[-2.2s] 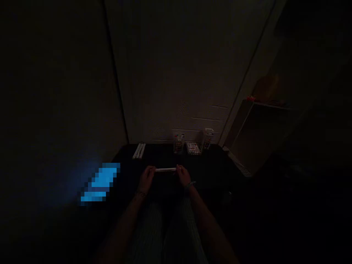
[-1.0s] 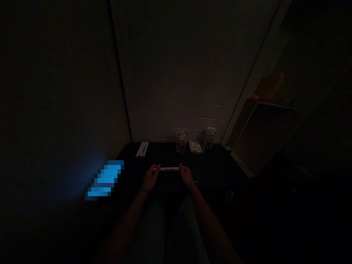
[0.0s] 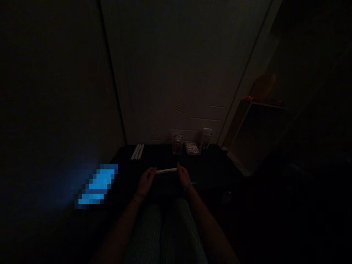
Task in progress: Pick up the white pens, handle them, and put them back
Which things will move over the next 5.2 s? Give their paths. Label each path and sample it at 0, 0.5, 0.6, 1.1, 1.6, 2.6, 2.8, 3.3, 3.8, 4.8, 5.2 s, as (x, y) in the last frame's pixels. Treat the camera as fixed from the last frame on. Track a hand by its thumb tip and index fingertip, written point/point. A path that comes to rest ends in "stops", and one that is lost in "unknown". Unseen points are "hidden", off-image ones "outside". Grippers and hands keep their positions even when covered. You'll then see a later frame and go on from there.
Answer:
left hand: (157, 170)/(157, 171) (152, 168)/(152, 175) (151, 169)/(151, 176) (151, 170)/(153, 174) (151, 169)/(152, 175) (157, 171)/(157, 171) (160, 173)/(161, 174) (156, 170)/(156, 175) stops

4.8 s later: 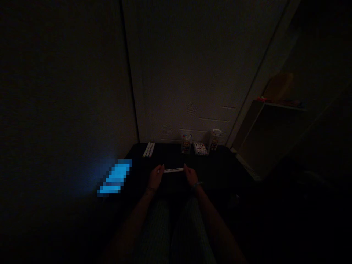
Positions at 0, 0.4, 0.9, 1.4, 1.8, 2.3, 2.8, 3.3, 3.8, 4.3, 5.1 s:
white pen: (173, 170) (174, 170) (174, 169) (176, 168) (176, 167) (175, 169) (176, 168) (175, 168) (174, 168) (174, 170) (164, 173)
right hand: (185, 166)/(186, 175) (186, 166)/(186, 175) (187, 165)/(186, 173) (190, 164)/(187, 171) (189, 164)/(186, 171) (189, 165)/(188, 173) (189, 165)/(188, 173) (189, 165)/(188, 173) (187, 165)/(185, 172) (186, 165)/(184, 172) (182, 170)/(180, 165)

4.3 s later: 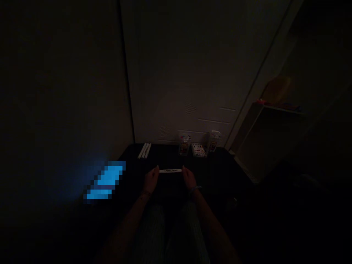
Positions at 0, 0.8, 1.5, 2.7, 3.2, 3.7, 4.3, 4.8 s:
white pen: (171, 171) (160, 174) (162, 182) (183, 142) hidden hidden hidden hidden
white pen: (148, 151) (148, 151) (148, 151) (148, 151) (148, 151) (148, 151) (157, 156) (167, 164)
left hand: (159, 165)/(160, 173) (163, 168)/(166, 175) (168, 177)/(167, 181) (168, 173)/(166, 180) (159, 164)/(161, 164) unknown
right hand: (184, 166)/(182, 172) (179, 170)/(178, 165) (166, 164)/(163, 162) (183, 136)/(182, 134) (185, 162)/(191, 155) (180, 169)/(182, 162) (182, 168)/(182, 165) (181, 166)/(182, 161)

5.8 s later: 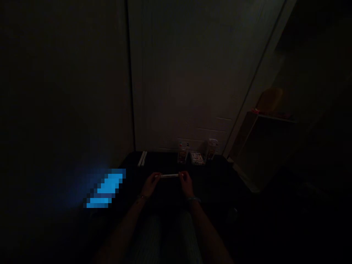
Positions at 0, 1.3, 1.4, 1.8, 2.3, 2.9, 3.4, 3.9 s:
white pen: (169, 176) (165, 174) (164, 174) (162, 172) (173, 175) (191, 136) (183, 150) hidden
left hand: (160, 176)/(161, 175) (169, 182)/(169, 180) (169, 182)/(169, 180) (167, 178)/(168, 177) (171, 183)/(170, 179) (167, 182)/(166, 185) (166, 183)/(165, 186) (144, 165)/(142, 161)
right hand: (181, 174)/(180, 175) (168, 186)/(170, 183) (169, 185)/(172, 183) (167, 185)/(171, 183) (182, 167)/(181, 167) (192, 128)/(192, 128) (184, 144)/(184, 141) (185, 170)/(188, 164)

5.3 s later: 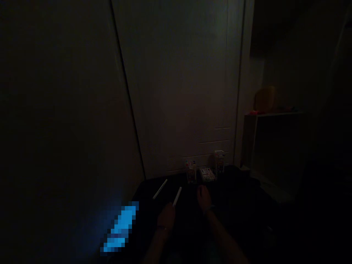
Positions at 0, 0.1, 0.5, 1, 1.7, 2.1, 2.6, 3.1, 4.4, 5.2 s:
white pen: (177, 198) (177, 199) (178, 201) (182, 200) (181, 201) (182, 202) (181, 202) (183, 199) stops
right hand: (199, 190)/(196, 189) (197, 190)/(195, 187) (190, 195)/(190, 193) (191, 194)/(192, 202) (190, 196)/(190, 199) (188, 200)/(190, 199) (190, 198)/(190, 200) (193, 195)/(192, 195) (197, 192)/(196, 194) (197, 192)/(196, 194)

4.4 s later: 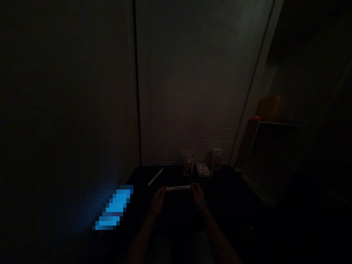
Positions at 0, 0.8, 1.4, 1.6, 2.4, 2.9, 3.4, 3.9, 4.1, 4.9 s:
white pen: (178, 188) (179, 189) (177, 188) (177, 189) (195, 171) (197, 140) (190, 156) hidden hidden hidden
left hand: (165, 189)/(169, 186) (167, 190)/(169, 190) (166, 189)/(168, 188) (165, 189)/(167, 188) (166, 189)/(168, 191) (167, 190)/(168, 191) (167, 191)/(169, 192) (167, 192)/(169, 192) (167, 191)/(169, 192) (159, 186)/(155, 182)
right hand: (192, 184)/(191, 186) (193, 185)/(191, 187) (190, 186)/(189, 187) (191, 186)/(189, 187) (206, 173)/(204, 172) (201, 133)/(201, 133) (193, 150)/(194, 147) (196, 161)/(198, 156) (198, 173)/(203, 167) (189, 186)/(194, 180)

